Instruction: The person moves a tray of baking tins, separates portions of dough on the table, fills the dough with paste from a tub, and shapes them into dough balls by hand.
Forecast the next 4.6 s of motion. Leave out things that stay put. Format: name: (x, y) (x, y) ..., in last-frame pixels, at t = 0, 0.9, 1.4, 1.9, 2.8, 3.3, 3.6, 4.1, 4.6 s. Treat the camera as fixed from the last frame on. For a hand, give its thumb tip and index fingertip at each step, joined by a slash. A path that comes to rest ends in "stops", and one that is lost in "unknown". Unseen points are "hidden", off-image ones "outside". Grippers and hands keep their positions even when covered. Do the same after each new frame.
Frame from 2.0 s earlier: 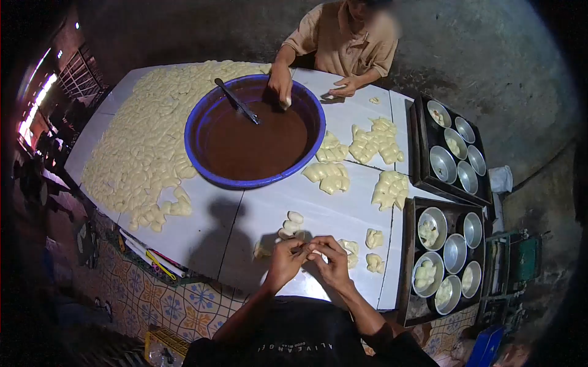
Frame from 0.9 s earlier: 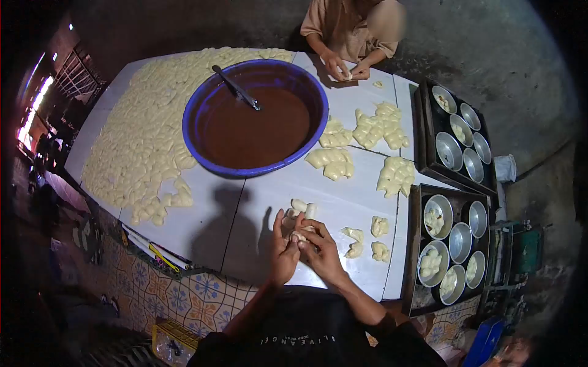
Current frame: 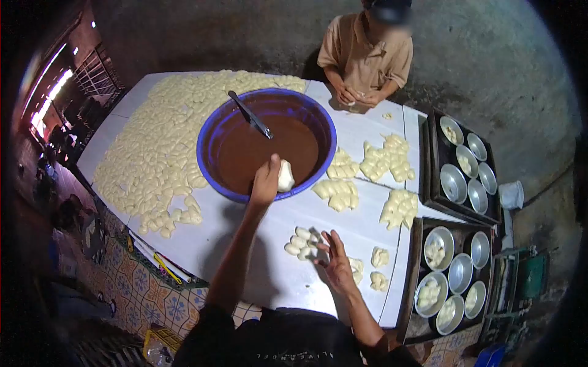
cluster of filled dough balls: (302, 243) (302, 243) (302, 243) (302, 243) (360, 268) (455, 266) stops
pale dough piece: (285, 175) (307, 251) (309, 267) (285, 234) hidden hidden hidden hidden hidden
pale dough piece: (356, 270) (356, 270) (356, 270) (356, 270) (356, 270) (356, 270) (356, 270) (340, 281) (318, 278)
left hand: (277, 153)/(283, 161) (313, 259)/(312, 244) (310, 265)/(309, 262) (266, 244)/(259, 232) (280, 239)/(284, 222) (276, 233)/(282, 230) (265, 250)/(266, 247) (316, 276)/(322, 269) (316, 280)/(316, 273)
right hand: (342, 264)/(332, 228) (314, 264)/(314, 256) (312, 268)/(312, 258) (291, 238)/(275, 214) (364, 261)/(351, 248) (471, 259)/(471, 261) (398, 280)/(402, 268) (333, 293)/(337, 275) (328, 272)/(321, 260)

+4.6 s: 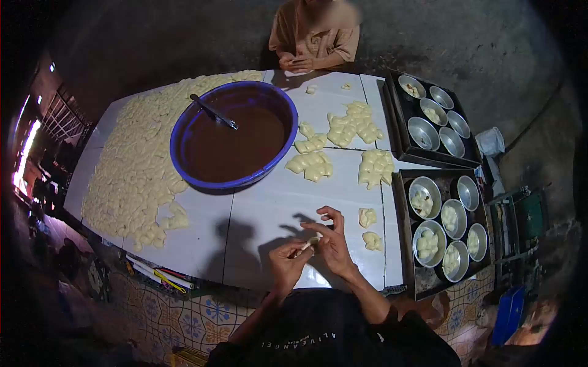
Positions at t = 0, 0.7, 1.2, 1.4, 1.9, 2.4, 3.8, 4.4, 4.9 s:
pale dough piece: (311, 243) (242, 148) (274, 180) (300, 215) (311, 235) (307, 243) hidden hidden hidden
pale dough piece: hidden hidden hidden (344, 236) (344, 236) (344, 236) (313, 194) (296, 188) (312, 230)
left hand: (309, 246)/(307, 240) (227, 128)/(246, 136) (254, 143)/(281, 169) (274, 190)/(295, 199) (308, 237)/(307, 235) (289, 240)/(283, 225) (249, 192)/(308, 183) (271, 163)/(289, 169) (307, 232)/(307, 222)
right hand: (316, 230)/(308, 223) (324, 248)/(336, 225) (318, 215)/(323, 200) (312, 217)/(306, 217) (311, 237)/(308, 229) (309, 246)/(299, 235) (330, 238)/(313, 202) (318, 209)/(309, 199) (317, 226)/(314, 220)

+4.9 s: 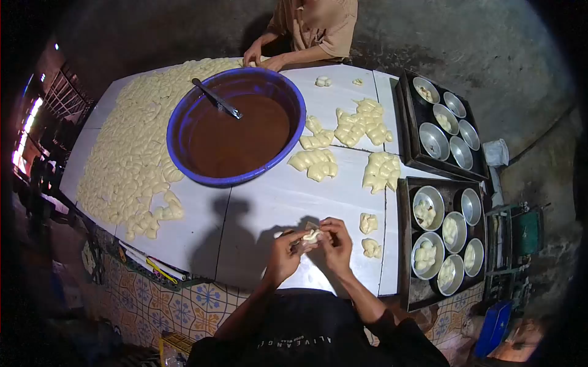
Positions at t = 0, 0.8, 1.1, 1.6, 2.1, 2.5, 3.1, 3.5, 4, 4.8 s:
pale dough piece: (311, 237) (315, 217) stops
pale dough piece: (371, 249) (371, 249) (371, 249) (343, 248) (274, 237) (308, 246) (314, 245) (315, 240) (247, 137) (306, 225)
pale dough piece: hidden hidden hidden hidden (384, 237) (360, 237) stops
left hand: (306, 239)/(307, 228) (293, 227)/(290, 222) (293, 229)/(286, 221) (336, 265)/(335, 233) (267, 231)/(277, 225) (299, 235)/(309, 226) (307, 240)/(310, 236) (307, 237)/(315, 237) (254, 125)/(253, 139) (308, 234)/(306, 216)
right hand: (318, 233)/(315, 227) (320, 226)/(315, 216) (339, 227)/(334, 213) (340, 253)/(349, 241) (400, 234)/(394, 226) (308, 251)/(305, 236) (305, 249)/(292, 228) (305, 241)/(295, 227) (311, 228)/(317, 193) (312, 237)/(312, 225)

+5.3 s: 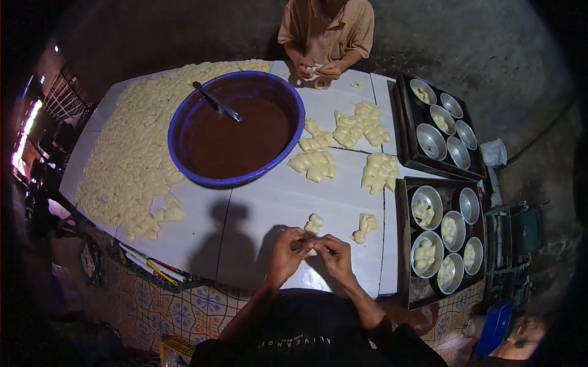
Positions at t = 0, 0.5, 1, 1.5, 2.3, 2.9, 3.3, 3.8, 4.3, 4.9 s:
pale dough piece: (311, 248) (322, 210) stops
pale dough piece: (359, 237) (359, 237) (342, 237) (321, 238) (251, 135) (305, 217) (310, 235) (302, 231) (304, 221) (304, 221)
pale dough piece: (367, 222) (367, 222) (367, 222) (367, 222) (367, 222) (367, 222) (367, 222) (367, 222) (366, 222) (382, 232)
left hand: (310, 236)/(308, 237) (295, 227)/(291, 220) (286, 232)/(287, 229) (319, 240)/(318, 232) (259, 132)/(259, 140) (299, 211)/(301, 208) (306, 236)/(310, 234) (286, 232)/(279, 212) (301, 223)/(292, 204) (321, 251)/(324, 240)
right hand: (313, 246)/(310, 236) (324, 215)/(323, 203) (350, 227)/(348, 210) (322, 237)/(319, 228) (325, 224)/(321, 191) (307, 228)/(310, 210) (313, 231)/(311, 225) (305, 235)/(293, 206) (373, 223)/(375, 210) (398, 223)/(390, 219)

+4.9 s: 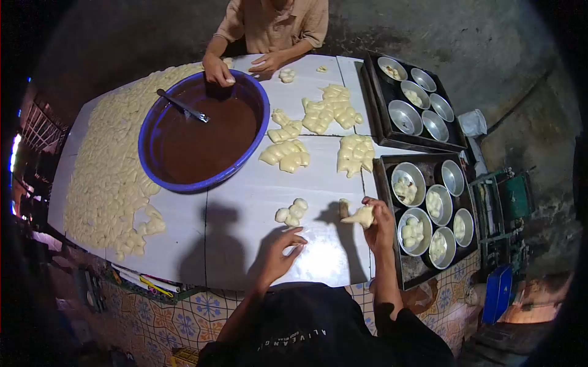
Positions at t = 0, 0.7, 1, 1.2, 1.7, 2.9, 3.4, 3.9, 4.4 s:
pale dough piece: (362, 216) (300, 229) (290, 236) (291, 223) (231, 156) (285, 237) (285, 201) stops
small dough piece: hidden (363, 209) (363, 209) (363, 209) (363, 209) (363, 209) (363, 209) (364, 212) (292, 228)
left hand: (303, 243)/(304, 232) (298, 236)/(295, 220) (288, 237)/(290, 233) (249, 227)/(289, 216) (232, 152)/(223, 140) (286, 240)/(262, 214) (276, 206)/(267, 195) (284, 222)/(284, 217) (288, 227)/(286, 222)
right hand: (378, 205)/(369, 202) (299, 228)/(300, 216) (296, 219)/(280, 216) (286, 229)/(272, 207) (290, 215)/(283, 192) (290, 224)/(292, 206) (294, 200)/(283, 192) (362, 216)/(360, 208) (296, 215)/(288, 211)

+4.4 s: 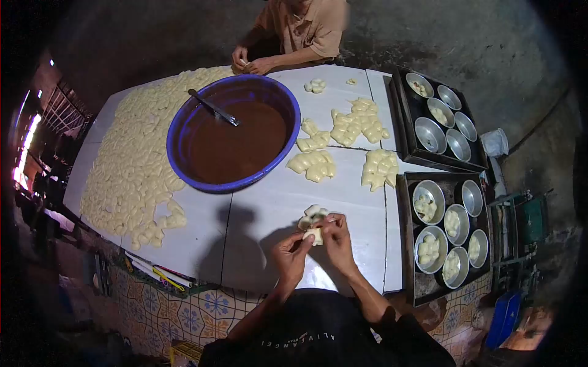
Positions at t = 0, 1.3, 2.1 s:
small dough piece: (314, 236) (302, 222) (323, 257)
left hand: (310, 235)/(309, 229) (300, 220)/(299, 213) (322, 260)/(312, 231)
right hand: (320, 224)/(312, 219) (307, 238)/(308, 218) (319, 260)/(313, 241)

